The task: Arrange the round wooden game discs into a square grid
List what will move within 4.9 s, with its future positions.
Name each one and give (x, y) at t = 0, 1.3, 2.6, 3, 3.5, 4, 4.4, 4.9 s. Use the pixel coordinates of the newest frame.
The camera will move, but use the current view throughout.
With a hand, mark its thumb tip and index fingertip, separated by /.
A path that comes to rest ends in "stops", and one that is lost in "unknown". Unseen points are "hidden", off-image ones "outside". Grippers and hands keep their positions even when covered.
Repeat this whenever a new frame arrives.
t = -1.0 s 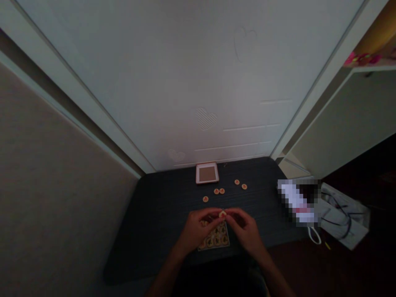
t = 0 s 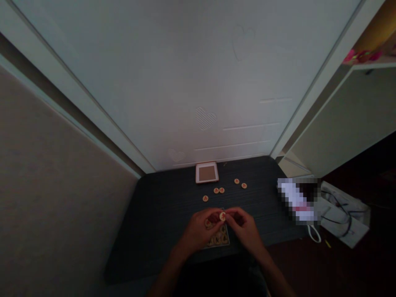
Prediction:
round wooden game disc: (223, 217) (217, 231) stops
left hand: (223, 222)/(224, 214) (215, 237)/(219, 230) (215, 235)/(219, 228) (215, 236)/(218, 228) (207, 210)/(208, 210) (208, 202)/(207, 197) (207, 199)/(207, 196) (209, 197)/(208, 195)
right hand: (226, 216)/(224, 215) (219, 228)/(219, 230) (222, 226)/(222, 229) (226, 221)/(224, 224) (233, 210)/(231, 212) (227, 196)/(226, 191) (217, 195)/(216, 189) (216, 193)/(215, 189)

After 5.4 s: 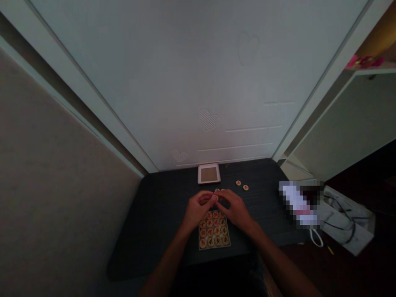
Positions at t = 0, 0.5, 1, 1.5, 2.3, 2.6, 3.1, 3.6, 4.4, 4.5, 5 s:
round wooden game disc: (214, 196) (218, 203) (219, 201) (219, 202) (220, 205) (220, 204) (219, 209) (223, 215) (215, 234) (214, 236) (211, 242)
left hand: (216, 198)/(214, 196) (216, 201)/(216, 202) (218, 207)/(218, 200) (218, 207)/(219, 199) (220, 209)/(221, 202) (220, 210)/(220, 203) (220, 213)/(220, 208) (222, 218)/(222, 217) (208, 226)/(210, 227) (206, 230)/(206, 232) (204, 242)/(202, 245)
right hand: (217, 203)/(213, 195) (216, 207)/(214, 200) (220, 202)/(217, 198) (222, 201)/(217, 198) (222, 203)/(219, 202) (222, 204)/(218, 202) (220, 208)/(219, 208) (222, 215)/(220, 215) (217, 234)/(215, 229) (217, 237)/(216, 235) (213, 242)/(213, 243)

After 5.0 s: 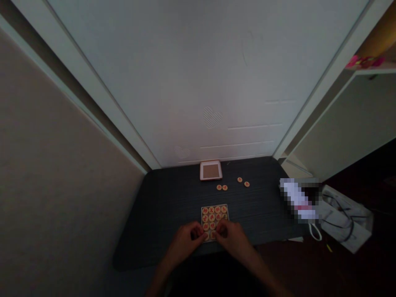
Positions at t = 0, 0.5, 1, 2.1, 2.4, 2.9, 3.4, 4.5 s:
round wooden game disc: (247, 184) (247, 184) (247, 184) (245, 187) (232, 202) (222, 228) (219, 228) (217, 227)
left hand: (206, 234)/(204, 237) (209, 235)/(206, 237) (208, 233)/(206, 237) (198, 221)/(198, 227) (203, 221)/(206, 224) (222, 225)/(223, 223) (218, 226)/(222, 222) (216, 225)/(219, 222)
right hand: (215, 234)/(215, 235) (216, 234)/(215, 235) (221, 230)/(218, 231) (240, 187)/(240, 182) (233, 205)/(231, 197) (223, 233)/(218, 222) (220, 233)/(217, 222) (217, 235)/(215, 223)

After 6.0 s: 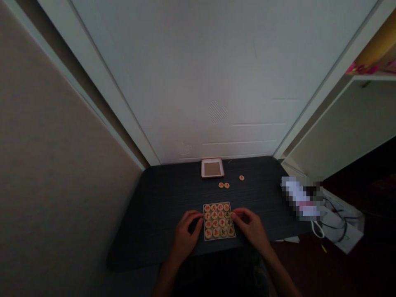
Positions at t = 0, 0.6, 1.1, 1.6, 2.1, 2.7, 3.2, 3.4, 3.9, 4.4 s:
round wooden game disc: (241, 177) (241, 177) (241, 177) (241, 177) (241, 177) (241, 178) (240, 187) (240, 192) (235, 212) (222, 230)
left hand: (201, 220)/(204, 216) (201, 220)/(203, 217) (201, 221)/(203, 217) (201, 220)/(204, 217) (203, 222)/(205, 218) (203, 222)/(206, 219) (202, 221)/(205, 217) (202, 221)/(206, 218) (205, 222)/(207, 217) (225, 228)/(224, 225)
right hand: (233, 216)/(232, 214) (228, 209)/(228, 212) (229, 210)/(229, 214) (230, 210)/(231, 208) (231, 211)/(231, 209) (240, 181)/(240, 175) (239, 189)/(238, 185) (240, 194)/(239, 190) (237, 218)/(234, 206) (225, 238)/(218, 225)

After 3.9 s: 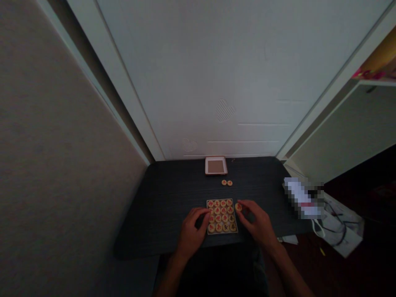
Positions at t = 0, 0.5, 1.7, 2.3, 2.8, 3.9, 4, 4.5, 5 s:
round wooden game disc: (239, 207) (226, 223) (226, 218) (225, 218) (225, 218) (227, 221) stops
left hand: (209, 215)/(211, 212) (229, 222)/(228, 219) (224, 219)/(226, 215) (226, 222)/(228, 214) (224, 223)/(227, 215) (227, 226)/(229, 217) (227, 226)/(229, 217) (229, 228)/(232, 220) (228, 227)/(231, 220)
right hand: (240, 213)/(238, 202) (229, 231)/(222, 219) (227, 224)/(224, 215) (228, 223)/(225, 216) (228, 222)/(227, 217) (232, 219)/(227, 220) (232, 220)/(227, 220) (229, 222)/(229, 223) (232, 222)/(229, 223)

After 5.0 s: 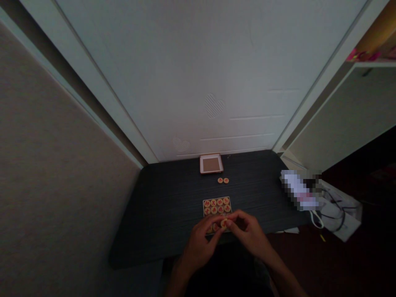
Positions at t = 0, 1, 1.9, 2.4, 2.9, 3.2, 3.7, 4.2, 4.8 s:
round wooden game disc: (226, 180) (226, 180) (226, 180) (226, 180) (226, 180) (226, 180) (226, 180) (230, 183) (224, 224)
left hand: (224, 228)/(227, 220) (226, 225)/(228, 222) (216, 228)/(219, 225) (218, 231)/(223, 231) (223, 230)/(228, 229) (222, 230)/(229, 229) (218, 226)/(222, 224) (214, 224)/(218, 223) (224, 221)/(225, 219)
right hand: (227, 222)/(225, 223) (226, 223)/(225, 219) (228, 224)/(224, 221) (226, 225)/(225, 227) (234, 215)/(231, 215) (239, 211)/(235, 210) (230, 184)/(230, 177) (228, 184)/(228, 178) (226, 231)/(218, 221)

